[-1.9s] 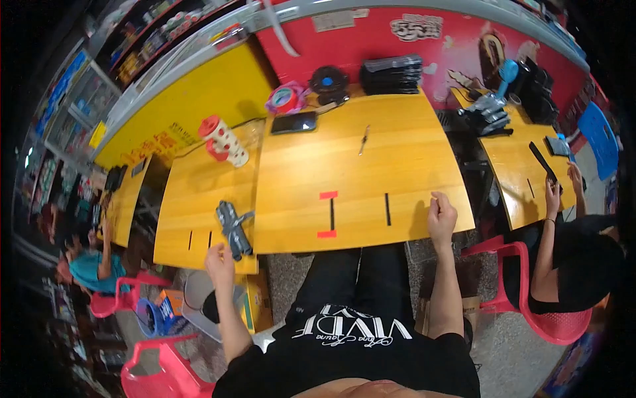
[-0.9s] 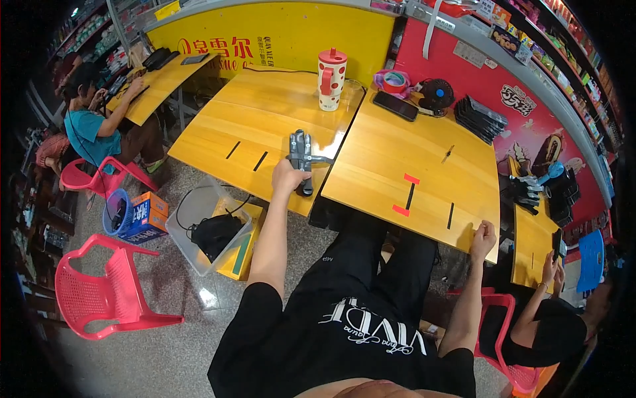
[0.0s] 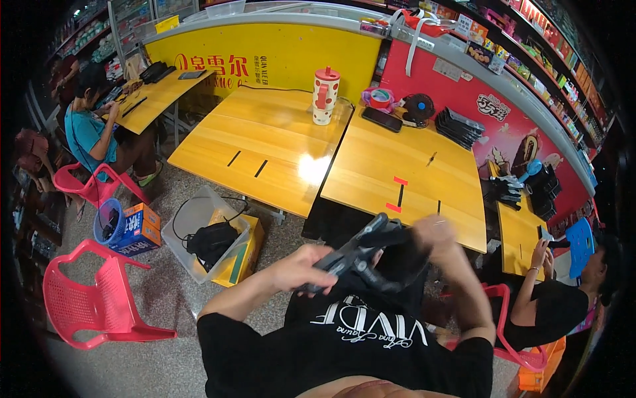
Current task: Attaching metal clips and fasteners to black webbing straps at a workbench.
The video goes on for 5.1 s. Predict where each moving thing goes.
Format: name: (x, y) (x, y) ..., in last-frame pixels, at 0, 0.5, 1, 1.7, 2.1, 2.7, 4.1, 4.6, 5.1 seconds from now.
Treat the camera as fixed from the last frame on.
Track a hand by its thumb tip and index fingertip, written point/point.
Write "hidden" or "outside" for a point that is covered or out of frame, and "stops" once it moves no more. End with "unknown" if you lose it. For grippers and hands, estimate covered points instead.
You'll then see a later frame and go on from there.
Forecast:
bundle of black straps: (348, 256) (288, 166) stops
slim stack of black straps: (405, 261) (436, 223) (398, 248) (409, 245) (406, 274) (419, 250) (422, 294) (410, 250) (399, 253)
left hand: (336, 282)/(336, 274) (288, 184)/(283, 180) (386, 234)/(390, 226) (416, 247)/(424, 227) (403, 250)/(419, 266) (441, 229)/(440, 228) (406, 310)/(406, 321) (412, 234)/(425, 223) (394, 278)/(397, 261)
right hand: (422, 235)/(419, 230) (429, 245)/(423, 242) (399, 275)/(391, 273) (405, 273)/(414, 262) (398, 309)/(391, 307) (408, 288)/(409, 287) (439, 266)/(437, 263) (398, 277)/(396, 266) (415, 246)/(414, 237)

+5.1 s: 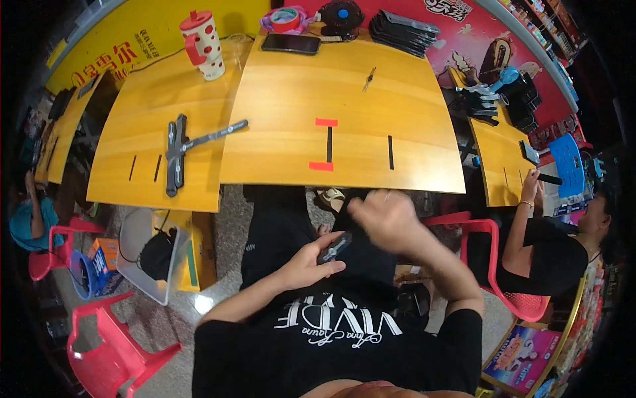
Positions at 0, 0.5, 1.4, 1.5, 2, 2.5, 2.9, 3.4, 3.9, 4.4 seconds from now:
slim stack of black straps: (343, 231) (303, 222) (325, 250) (327, 255) (330, 256) (333, 242) (336, 236) (345, 273) (311, 261) (316, 259)
small metal tweezers: (370, 79) (366, 72) (358, 224) (363, 231) (367, 235) (369, 240) (362, 228) (359, 235) (356, 242) (356, 248)
left hand: (343, 264)/(345, 237) (311, 213)/(324, 214) (332, 217)/(350, 230) (336, 222)/(353, 234) (341, 225)/(356, 238) (347, 233)/(348, 246) (349, 229)/(350, 240) (345, 277)/(334, 276) (324, 234)/(334, 250) (329, 230)/(339, 246)
right hand: (363, 218)/(359, 208) (366, 78)/(376, 79) (366, 234)/(366, 228) (368, 241)/(368, 232) (369, 246)/(372, 236) (371, 246)/(375, 240) (360, 230)/(359, 227) (368, 280)/(371, 286) (356, 249)/(353, 253) (356, 246)/(357, 249)

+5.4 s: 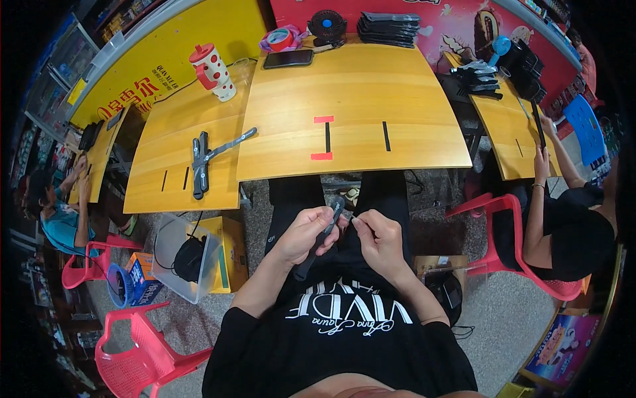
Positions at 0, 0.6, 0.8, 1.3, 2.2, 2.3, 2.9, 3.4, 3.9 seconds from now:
slim stack of black straps: (320, 238) (333, 232) (327, 245) (339, 242) (179, 174) (217, 188) (303, 181) (304, 180) (306, 195)
black strap with logo: hidden hidden hidden hidden hidden (427, 182) (394, 57) (402, 78) (401, 83)
left hand: (330, 207)/(344, 224) (343, 226)/(345, 233) (342, 218)/(353, 222) (346, 212)/(356, 217) (150, 152)/(159, 150) (198, 151)/(210, 153) (307, 155)/(318, 164) (303, 153)/(315, 161) (309, 164)/(319, 173)
right hand: (357, 222)/(360, 224) (352, 220)/(359, 224) (349, 218)/(362, 225) (359, 223)/(370, 221) (421, 282)/(428, 272) (452, 128)/(446, 156) (419, 72)/(420, 71) (429, 93)/(432, 92) (425, 116)/(422, 108)

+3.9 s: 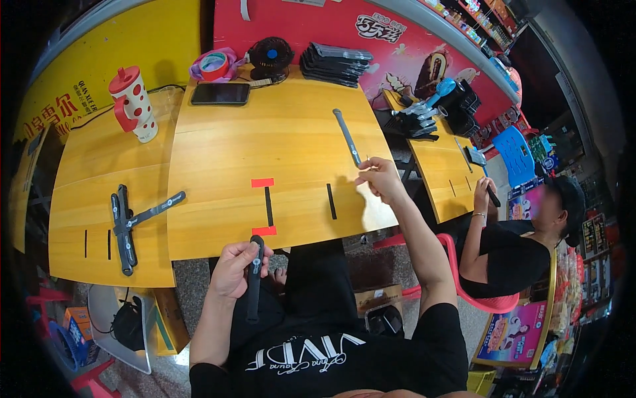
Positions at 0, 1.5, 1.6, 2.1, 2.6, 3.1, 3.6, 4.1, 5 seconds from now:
slim stack of black straps: (254, 278) (284, 320) (284, 319) (284, 318) (283, 318) (287, 308) (288, 300) (288, 294) (282, 314)
left hand: (254, 243)/(265, 251) (288, 285)/(302, 286) (288, 286)/(301, 286) unknown
right hand: (367, 170)/(364, 161) (319, 298)/(312, 290) (320, 297)/(313, 289) (317, 296)/(312, 288) (318, 299)/(312, 289) (316, 302)/(309, 288) (319, 295)/(315, 285) (312, 293)/(310, 282) (321, 292)/(320, 289)

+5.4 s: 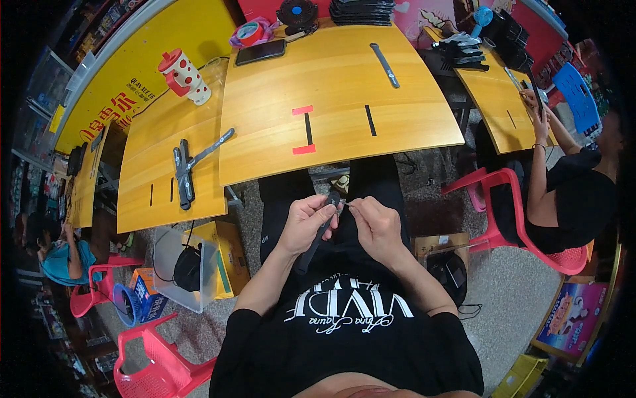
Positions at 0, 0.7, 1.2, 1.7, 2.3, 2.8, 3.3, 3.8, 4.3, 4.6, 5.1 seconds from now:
slim stack of black straps: (318, 232) (318, 238) (323, 230) (316, 234) (317, 201) (225, 127) (239, 134) (285, 168) (287, 158) (286, 168) (318, 217)
black strap: hidden hidden hidden hidden hidden (327, 243) (447, 119) (414, 15) (393, 53) (400, 55) (403, 59)
small metal tweezers: (347, 204) (352, 191) (357, 181) (339, 197) (317, 216) (353, 278) (389, 173) (404, 111) (411, 78) (392, 108) (337, 191)
left hand: (334, 208)/(341, 210) (333, 198)/(345, 205) (331, 186)/(341, 195) (332, 195)/(342, 197) (317, 186)/(328, 186) (197, 94)/(209, 89) (214, 89)/(226, 85) (268, 131)/(285, 133) (271, 131)/(289, 135) (273, 130)/(289, 133) (314, 168)/(333, 175)
right hand: (356, 209)/(355, 206) (345, 204)/(357, 209) (346, 204)/(364, 188) (343, 209)/(340, 204) (331, 212)/(336, 205) (363, 279)/(378, 265) (497, 152)/(493, 150) (438, 25)/(438, 24) (414, 80)/(414, 78) (412, 78)/(415, 76) (347, 197)/(341, 189)

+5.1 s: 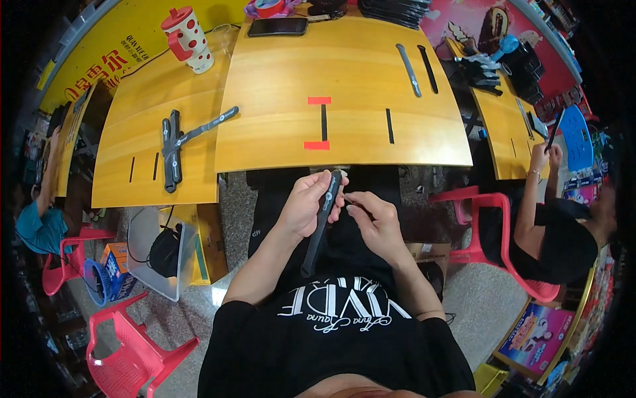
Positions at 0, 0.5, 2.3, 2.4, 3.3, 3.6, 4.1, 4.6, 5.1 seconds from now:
slim stack of black straps: (322, 223) (328, 238) (334, 224) (335, 225) (311, 222) (321, 226) stops
small metal tweezers: (347, 198) (355, 216) hidden hidden (382, 179) (362, 195) (360, 197) stops
left hand: (325, 170)/(344, 180) (336, 200)/(349, 203) (346, 209)/(347, 217) (346, 211)/(346, 220) (334, 199)/(337, 201) (339, 198)/(346, 199) (339, 200)/(345, 201) (341, 202)/(346, 202) (341, 202)/(345, 206)
right hand: (356, 206)/(351, 197) (366, 224)/(365, 216) (373, 217)/(369, 204) (372, 217)/(369, 205) (387, 195)/(388, 189) (370, 204)/(371, 201) stops

